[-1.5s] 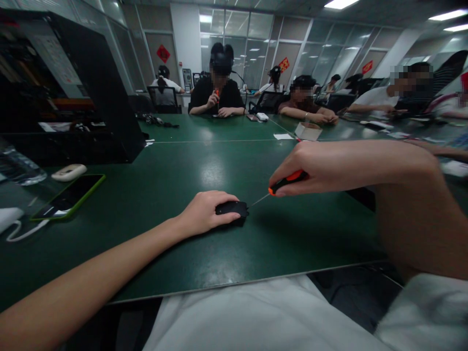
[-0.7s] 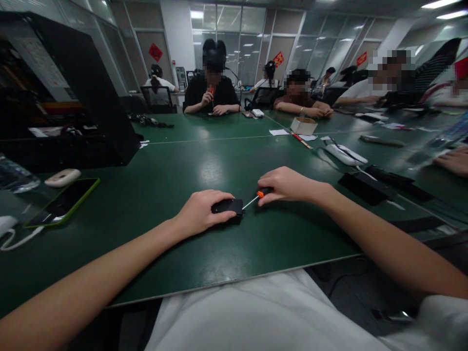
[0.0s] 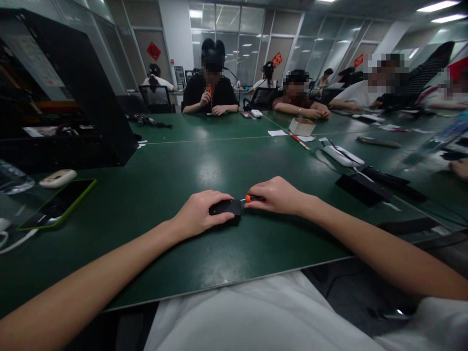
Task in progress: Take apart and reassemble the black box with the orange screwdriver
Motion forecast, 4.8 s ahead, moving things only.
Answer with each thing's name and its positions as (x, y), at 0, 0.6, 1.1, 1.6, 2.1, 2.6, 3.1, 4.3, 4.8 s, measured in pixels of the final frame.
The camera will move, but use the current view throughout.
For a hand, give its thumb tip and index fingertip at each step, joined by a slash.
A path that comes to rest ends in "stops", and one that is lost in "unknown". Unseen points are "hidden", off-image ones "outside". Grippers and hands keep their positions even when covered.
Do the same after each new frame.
orange and black screwdriver: (251, 198) (244, 199) (240, 197) (239, 195) (237, 196) (238, 194) (235, 195) (237, 192) (227, 201)
black box with circuit board: (227, 214) (226, 211) (226, 210) (226, 210) (226, 211) (223, 212) (223, 212) (219, 209) (219, 209)
flat black box lid: (225, 206) (225, 204) (224, 203) (225, 203) (225, 204) (221, 203) (220, 204) (204, 166) (205, 172)
left hand: (232, 216)/(234, 202) (232, 213)/(234, 199) (232, 212)/(234, 196) (232, 213)/(235, 197) (231, 213)/(235, 198) (223, 215)/(227, 194) (221, 215)/(225, 197) (201, 162)/(208, 171) (201, 163)/(213, 172)
right hand: (246, 208)/(252, 201) (240, 206)/(242, 203) (242, 203)/(235, 195) (241, 200)/(236, 193) (240, 201)/(232, 196) (241, 197)/(236, 192) (237, 201)/(229, 200) (241, 194)/(241, 193) unknown

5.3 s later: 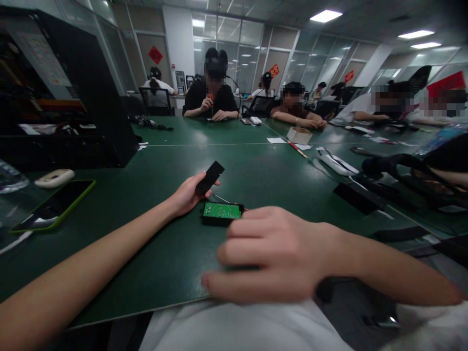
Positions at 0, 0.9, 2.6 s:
black box with circuit board: (222, 214) (317, 154) (323, 174)
flat black box lid: (210, 177) (230, 197) hidden
left hand: (208, 171)/(216, 179) (228, 200)/(231, 196) (224, 193)/(226, 187)

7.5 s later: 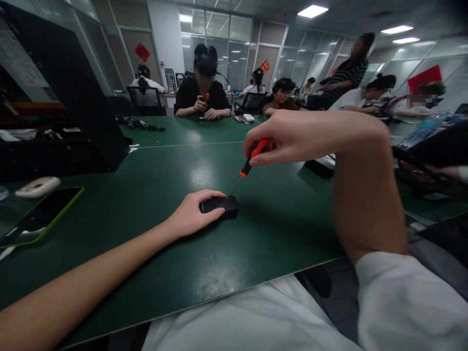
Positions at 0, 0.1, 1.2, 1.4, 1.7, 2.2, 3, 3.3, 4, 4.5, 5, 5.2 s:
orange and black screwdriver: (246, 168) (243, 167) (231, 166) (232, 170) (232, 171) (222, 179) (224, 179) (215, 180) (220, 184) (240, 193) (260, 184) (256, 186)
left hand: (224, 210)/(225, 198) (225, 210)/(226, 198) (224, 210)/(226, 198) (222, 218)/(226, 196) (218, 219)/(225, 202) (218, 219)/(225, 201) (221, 206)/(226, 213) (221, 206)/(224, 212) (222, 205)/(225, 212) (231, 214)/(231, 200) (226, 220)/(227, 206) (226, 219)/(227, 206)
right hand: (251, 165)/(248, 161) (247, 163)/(245, 160) (231, 166)/(224, 164) (234, 168)/(222, 165) (230, 169)/(228, 166) (222, 176)/(218, 177) (211, 172)/(218, 165) (216, 174)/(209, 169) (224, 177)/(224, 184) (245, 192)/(244, 198) (267, 188)/(264, 194) (263, 189)/(259, 193)

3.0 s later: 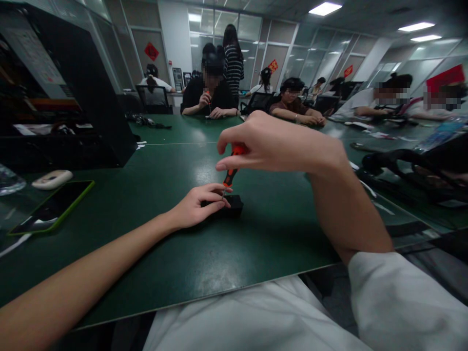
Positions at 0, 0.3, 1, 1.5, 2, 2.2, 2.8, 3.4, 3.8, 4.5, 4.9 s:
orange and black screwdriver: (230, 176) (221, 176) (226, 180) (246, 190) (266, 183) (262, 184) (263, 186) (262, 200) (259, 203) (260, 199) (252, 196)
left hand: (225, 204)/(230, 210) (225, 203)/(228, 210) (227, 203)/(229, 209) (235, 212)/(235, 198) (230, 218)/(231, 204) stops
right hand: (217, 168)/(224, 162) (222, 170)/(215, 165) (231, 174)/(230, 181) (250, 190)/(249, 196) (272, 187)/(270, 193) (268, 188)/(264, 192) (266, 192)/(262, 194) (264, 201)/(256, 205) (261, 204)/(255, 207) (263, 209)/(253, 206) (248, 204)/(241, 200)

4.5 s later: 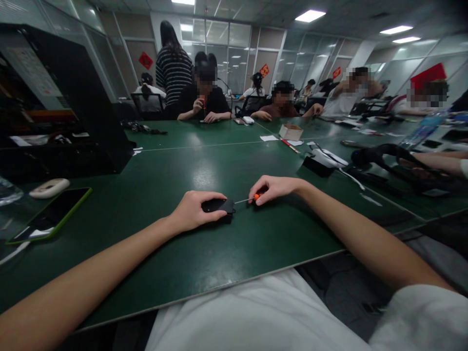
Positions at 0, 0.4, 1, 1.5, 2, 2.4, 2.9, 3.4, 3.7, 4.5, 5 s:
orange and black screwdriver: (254, 198) (246, 194) (228, 197) (233, 199) (239, 195) stops
black box with circuit board: (219, 212) (220, 211) (216, 213) (215, 212) (212, 211) (212, 211) (212, 211) (212, 211) (212, 211) (210, 213) (350, 178)
flat black box lid: (217, 205) (218, 204) (214, 204) (211, 204) (205, 190) (191, 173) (189, 174) (190, 175) (191, 175) (194, 174) (209, 193)
left hand: (226, 213)/(227, 201) (226, 214)/(227, 200) (209, 216)/(212, 200) (207, 213)/(210, 199) (203, 196)/(205, 190) (180, 170)/(196, 184) (181, 174)/(194, 183) (181, 178)/(191, 183) (181, 178)/(193, 182) (187, 178)/(197, 185) (203, 199)/(207, 186)
right hand: (257, 207)/(248, 205) (243, 202)/(236, 199) (232, 200)/(224, 198) (235, 201)/(225, 198) (239, 198)/(229, 193) (237, 197)/(229, 190) (236, 200)/(229, 196) (235, 200)/(230, 196) (235, 199)/(229, 194) (212, 223)/(216, 210) (343, 177)/(356, 178)

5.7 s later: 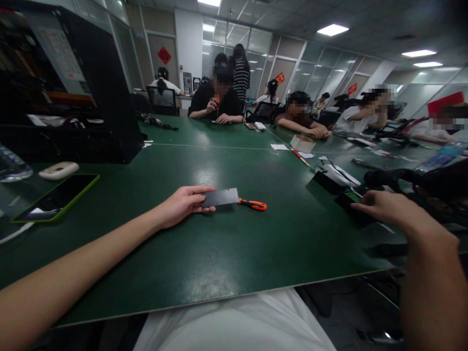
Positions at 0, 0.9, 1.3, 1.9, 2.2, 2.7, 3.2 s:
flat black box lid: (220, 197) (244, 195) (367, 196) (360, 202) stops
left hand: (208, 199)/(217, 190) (214, 198)/(218, 191) (214, 202)/(219, 198) stops
right hand: (350, 203)/(363, 207) (250, 201)/(241, 194) (370, 199)/(370, 198) (359, 202)/(360, 199) (357, 197)/(358, 199) (355, 200)/(346, 194) (352, 196)/(343, 193)

